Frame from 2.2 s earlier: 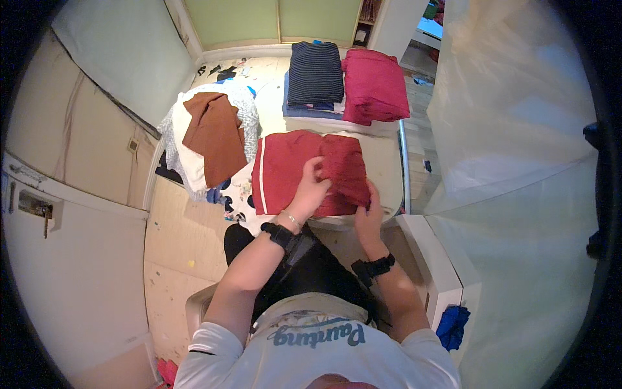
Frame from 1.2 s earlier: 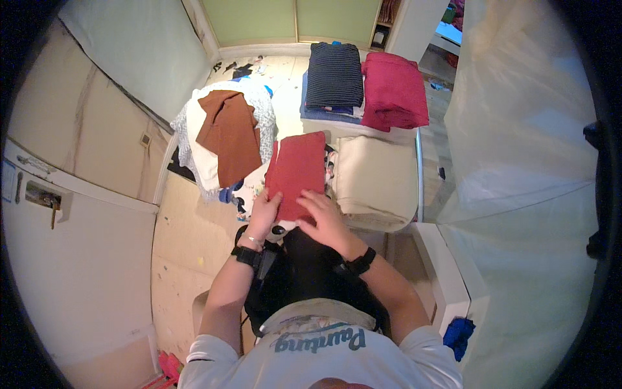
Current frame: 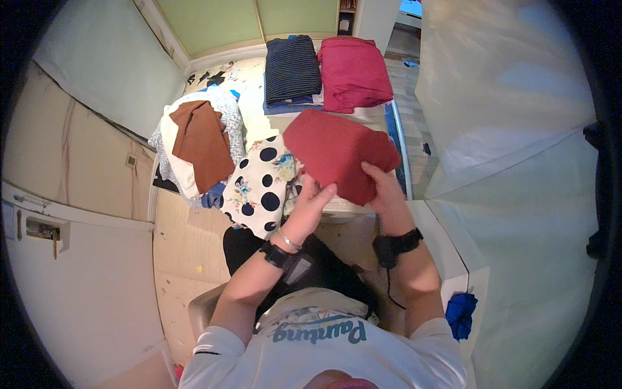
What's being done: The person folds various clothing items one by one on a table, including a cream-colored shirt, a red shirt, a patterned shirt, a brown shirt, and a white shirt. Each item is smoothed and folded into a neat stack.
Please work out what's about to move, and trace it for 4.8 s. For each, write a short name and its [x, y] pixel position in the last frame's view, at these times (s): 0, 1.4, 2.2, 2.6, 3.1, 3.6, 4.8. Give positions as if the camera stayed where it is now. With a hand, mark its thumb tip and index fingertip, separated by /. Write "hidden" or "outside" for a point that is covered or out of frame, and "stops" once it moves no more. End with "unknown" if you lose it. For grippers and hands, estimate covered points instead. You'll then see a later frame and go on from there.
white polka-dot floral shirt: [260, 187] [260, 187] [269, 181] [237, 178] [236, 146] [252, 186] [227, 209]
left hand: [328, 180]/[326, 160] [343, 172]/[340, 153] [242, 185]/[242, 177] [197, 158]/[201, 147] [179, 149]/[165, 138] [244, 194]/[244, 180] [204, 201]/[211, 173]
right hand: [362, 163]/[361, 147] [344, 169]/[349, 148] [297, 204]/[292, 183] [268, 165]/[269, 149] [244, 98]/[240, 96] [279, 167]/[283, 158] [233, 178]/[237, 175]

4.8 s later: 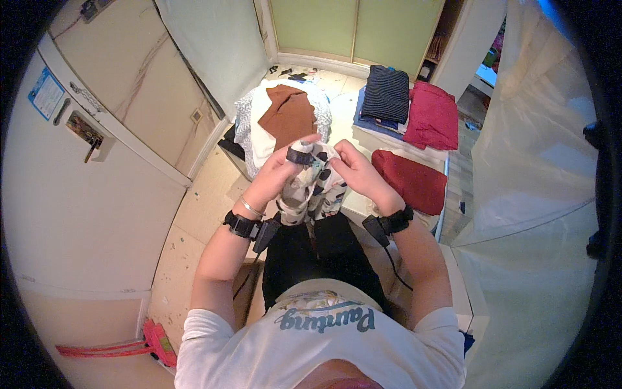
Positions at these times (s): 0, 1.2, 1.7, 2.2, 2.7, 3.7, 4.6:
white polka-dot floral shirt: [311, 183] [306, 156] [276, 179] [313, 190] [288, 176] [299, 151] [330, 181]
left hand: [303, 166]/[318, 147] [223, 101]/[217, 95] [230, 115]/[241, 118] [297, 156]/[312, 147] [259, 147]/[271, 141] [232, 97]/[236, 89] [301, 188]/[311, 159]
right hand: [329, 159]/[332, 159] [374, 112]/[372, 106] [333, 196]/[324, 190] [310, 157]/[307, 147] [307, 194]/[305, 182] [362, 143]/[354, 133] [324, 136]/[319, 136]

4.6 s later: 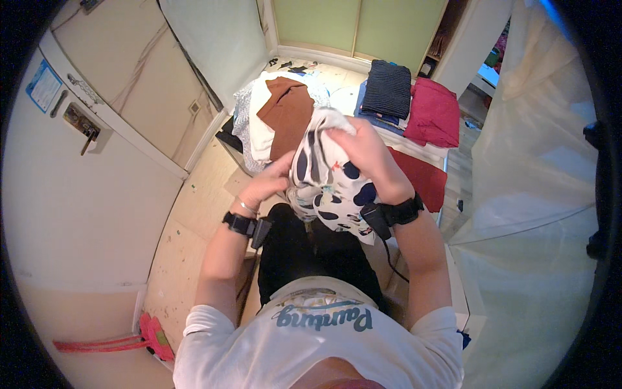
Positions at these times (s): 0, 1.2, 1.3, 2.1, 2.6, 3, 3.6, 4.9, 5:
white polka-dot floral shirt: [330, 175] [391, 182] [390, 184] [385, 176] [382, 182] [382, 178] [387, 173] stops
left hand: [301, 181]/[311, 153] [383, 160]/[384, 135] [375, 172]/[373, 149] [356, 227]/[358, 224] [344, 191]/[348, 187] [330, 184]/[333, 178] [337, 204]/[339, 200] [372, 194]/[372, 186] [363, 191]/[360, 186]
right hand: [326, 129]/[320, 129] [442, 204]/[442, 205] [437, 206]/[442, 208] [381, 229]/[382, 216] [369, 229]/[364, 214] [360, 213]/[361, 208] [373, 202]/[378, 198] [433, 204]/[437, 204] [425, 207]/[429, 206]

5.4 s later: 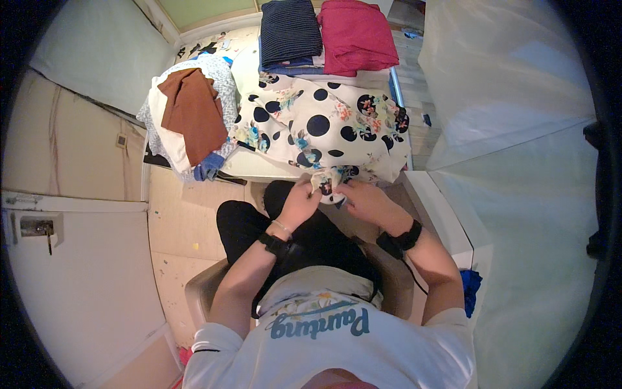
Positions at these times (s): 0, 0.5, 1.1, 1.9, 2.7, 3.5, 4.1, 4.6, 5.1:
white polka-dot floral shirt: [326, 128] [321, 133] [330, 145] [324, 126] [313, 122] [330, 125] [328, 118] [355, 124] [325, 126]
left hand: [322, 192]/[320, 187] [312, 209]/[320, 205] [286, 136]/[301, 104] [314, 135]/[311, 145] [275, 98]/[275, 99] [335, 159]/[340, 137] [337, 156]/[341, 129] [392, 166]/[385, 139] [361, 183]/[357, 164]
right hand: [349, 203]/[340, 194] [340, 197]/[332, 188] [331, 191]/[327, 170] [374, 124]/[376, 124] [354, 111]/[350, 93] [381, 169]/[380, 173] [401, 121]/[390, 112] [456, 131]/[441, 118] [339, 151]/[340, 111]

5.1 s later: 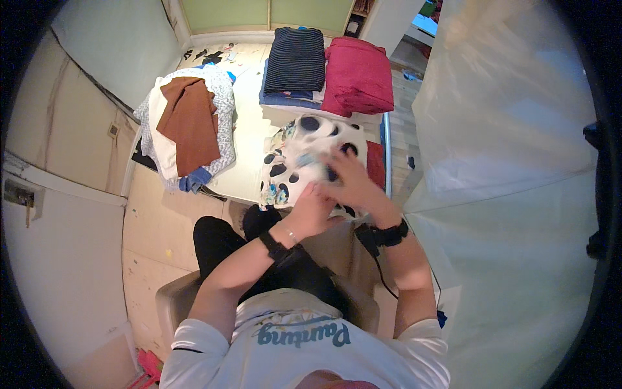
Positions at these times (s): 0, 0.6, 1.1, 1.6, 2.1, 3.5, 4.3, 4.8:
white polka-dot floral shirt: [313, 160] [311, 169] [316, 130] [333, 166] [328, 164] [341, 155] [341, 156] [354, 154]
left hand: [339, 220]/[337, 201] [265, 176]/[275, 174] [265, 163]/[279, 172] [304, 178]/[314, 178] [278, 165]/[284, 161] [297, 153]/[298, 144] [330, 183]/[319, 151] [329, 174]/[325, 150]
right hand: [322, 187]/[329, 149] [354, 181]/[359, 175] [350, 110]/[347, 99] [367, 194]/[386, 176] [351, 163]/[355, 159] [379, 169]/[383, 164] [335, 205]/[338, 175] [322, 200]/[335, 163]

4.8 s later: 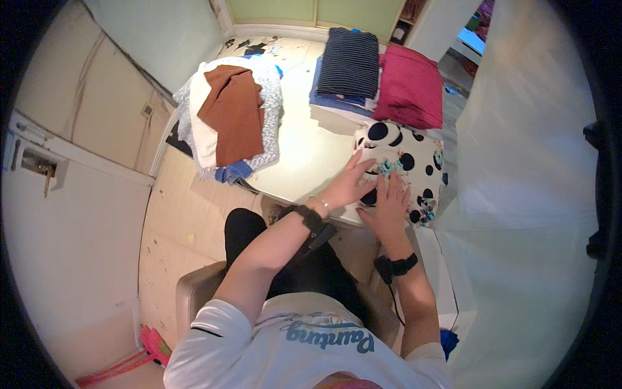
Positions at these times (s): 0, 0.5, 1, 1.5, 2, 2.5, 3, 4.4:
brown shirt: [233, 112] [234, 110] [271, 142] [276, 164] [293, 201] [318, 225] [307, 198] [274, 192]
left hand: [373, 185]/[371, 160] [248, 153]/[237, 148] [293, 193]/[288, 188] [288, 196]/[287, 185] [274, 212]/[271, 208] [323, 202]/[333, 193] [290, 151]/[293, 144] [190, 187]/[190, 186]
right hand: [361, 210]/[380, 174] [274, 191]/[280, 169] [312, 200]/[312, 190] [307, 218]/[311, 203] [326, 223]/[326, 216] [361, 238]/[354, 225] [366, 196]/[368, 181] [350, 136]/[345, 134]

